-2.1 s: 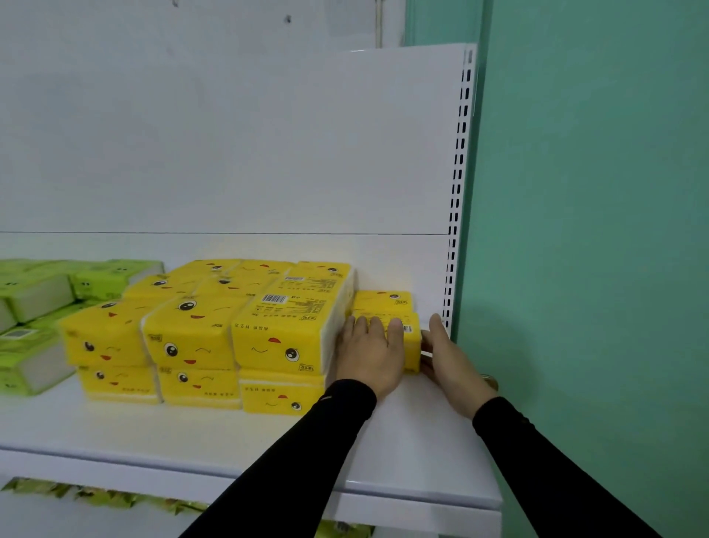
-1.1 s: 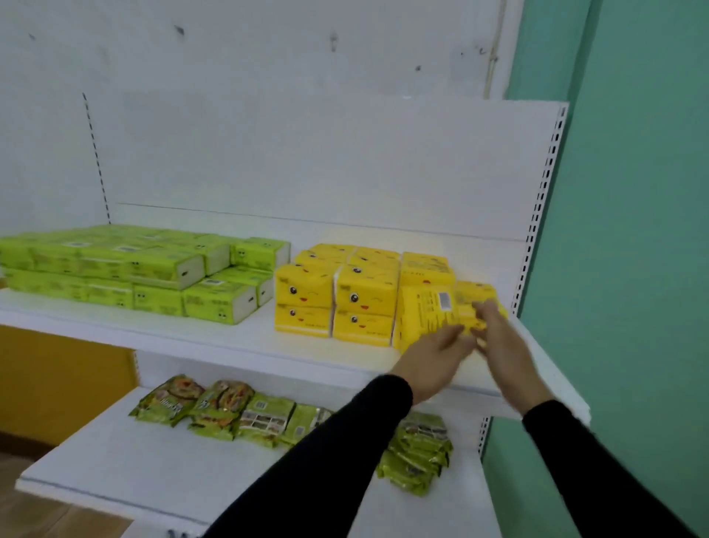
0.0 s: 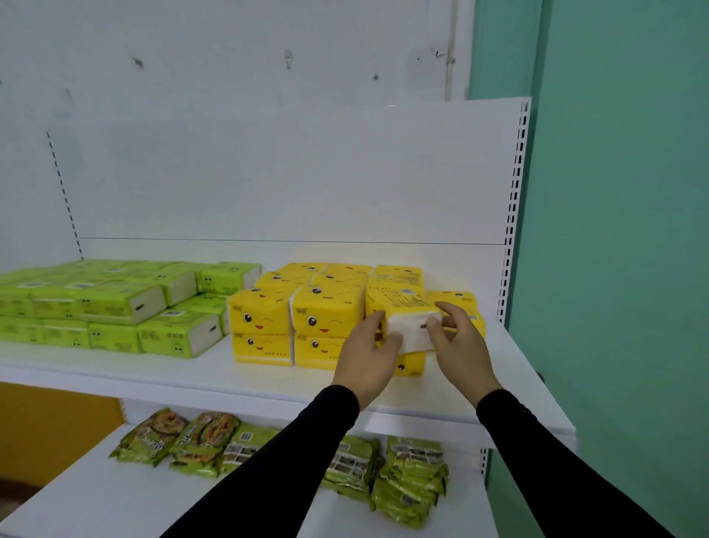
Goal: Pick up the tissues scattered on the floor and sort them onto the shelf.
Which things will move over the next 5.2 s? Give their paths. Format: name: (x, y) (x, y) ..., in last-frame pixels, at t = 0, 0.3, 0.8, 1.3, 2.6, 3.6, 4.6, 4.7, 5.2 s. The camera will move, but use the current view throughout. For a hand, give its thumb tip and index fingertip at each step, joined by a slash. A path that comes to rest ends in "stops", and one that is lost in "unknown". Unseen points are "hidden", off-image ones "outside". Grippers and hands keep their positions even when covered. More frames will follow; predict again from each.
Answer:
left hand: (397, 328)/(384, 305) (405, 332)/(405, 312) (390, 335)/(387, 311) (377, 325)/(368, 311) outside outside outside outside outside
right hand: (433, 318)/(436, 303) (431, 304)/(429, 308) (430, 308)/(425, 309) (425, 297)/(418, 299) outside outside outside outside outside

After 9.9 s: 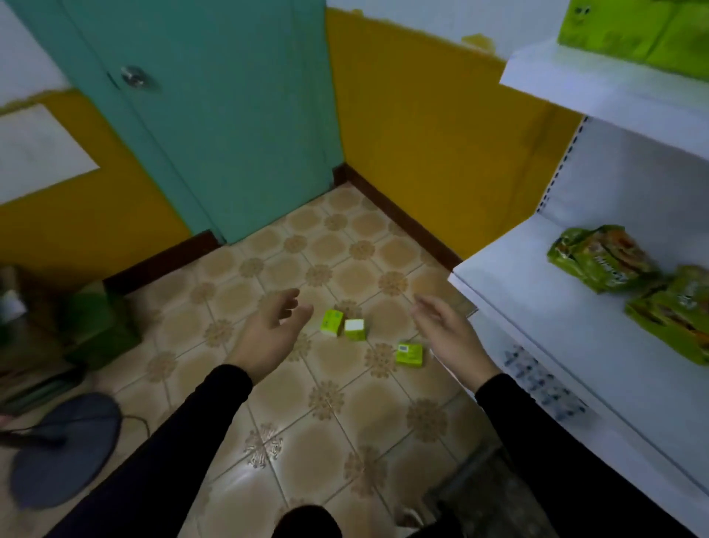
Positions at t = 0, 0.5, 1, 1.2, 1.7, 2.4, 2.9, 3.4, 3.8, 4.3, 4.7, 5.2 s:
green tissue pack: (409, 354) (409, 354) (409, 354) (407, 352) (373, 282) (370, 52) outside hidden hidden outside outside outside
left hand: (310, 298)/(300, 285) (316, 305)/(314, 300) (390, 355)/(384, 353) (402, 352)/(400, 349) (366, 275)/(362, 273) (355, 71)/(354, 21) outside unknown
right hand: (411, 304)/(411, 291) (367, 315)/(373, 318) (412, 359)/(419, 362) (410, 353)/(416, 350) (381, 280)/(383, 279) (372, 59)/(388, 23) outside unknown

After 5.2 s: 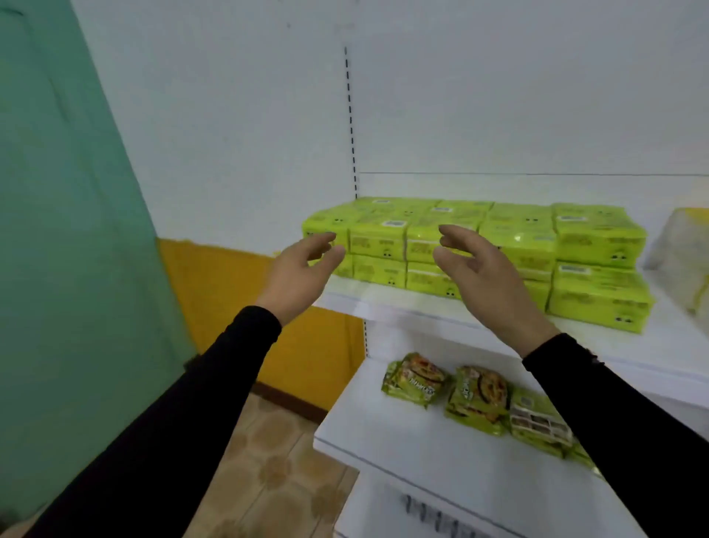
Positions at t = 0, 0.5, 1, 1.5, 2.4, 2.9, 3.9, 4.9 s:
green tissue pack: outside outside outside outside (175, 468) (120, 350) (492, 304) (607, 253)
left hand: (341, 245)/(338, 232) (70, 414)/(84, 402) (106, 480)/(108, 487) outside (154, 463)/(155, 458) (88, 346)/(96, 344) (473, 312)/(457, 275) (568, 254)/(557, 233)
right hand: (435, 247)/(437, 224) (134, 401)/(157, 376) (168, 457)/(178, 452) outside (177, 451)/(177, 456) (123, 344)/(131, 335) (533, 305)/(577, 275) (620, 269)/(621, 253)

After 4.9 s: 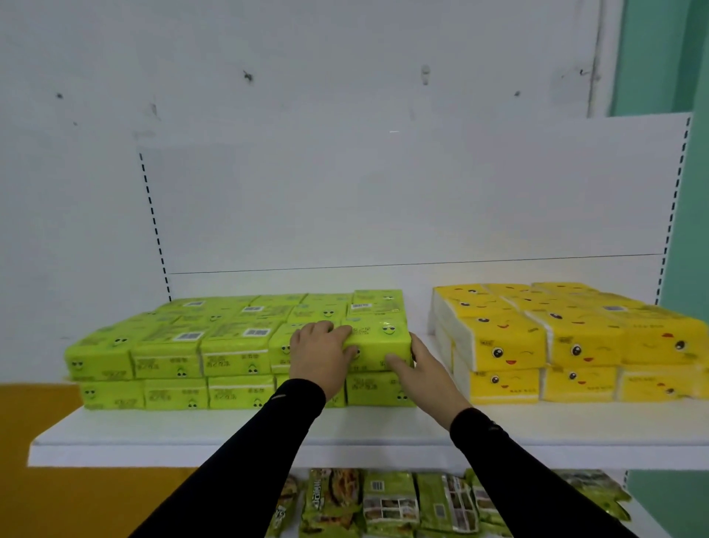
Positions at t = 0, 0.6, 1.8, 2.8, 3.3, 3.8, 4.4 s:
left hand: (356, 342)/(348, 322) (223, 393)/(213, 365) outside outside outside outside outside
right hand: (390, 352)/(390, 336) (279, 369)/(283, 356) outside outside outside outside outside

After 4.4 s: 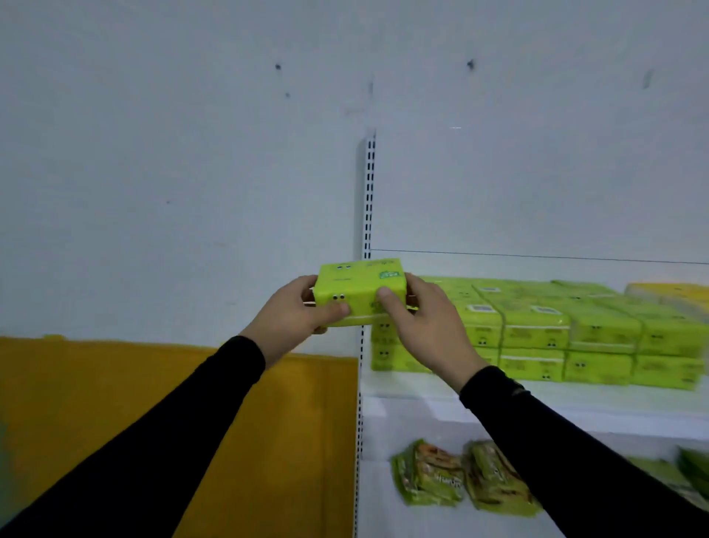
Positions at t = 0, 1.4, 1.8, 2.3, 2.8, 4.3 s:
green tissue pack: (360, 291) (403, 261) (408, 263) (408, 263) hidden hidden
left hand: (347, 305)/(342, 285) (390, 258)/(382, 252) (426, 219)/(421, 212) outside/(682, 258) unknown
right hand: (379, 287)/(385, 292) (422, 255)/(425, 259) (475, 248)/(491, 233) outside unknown

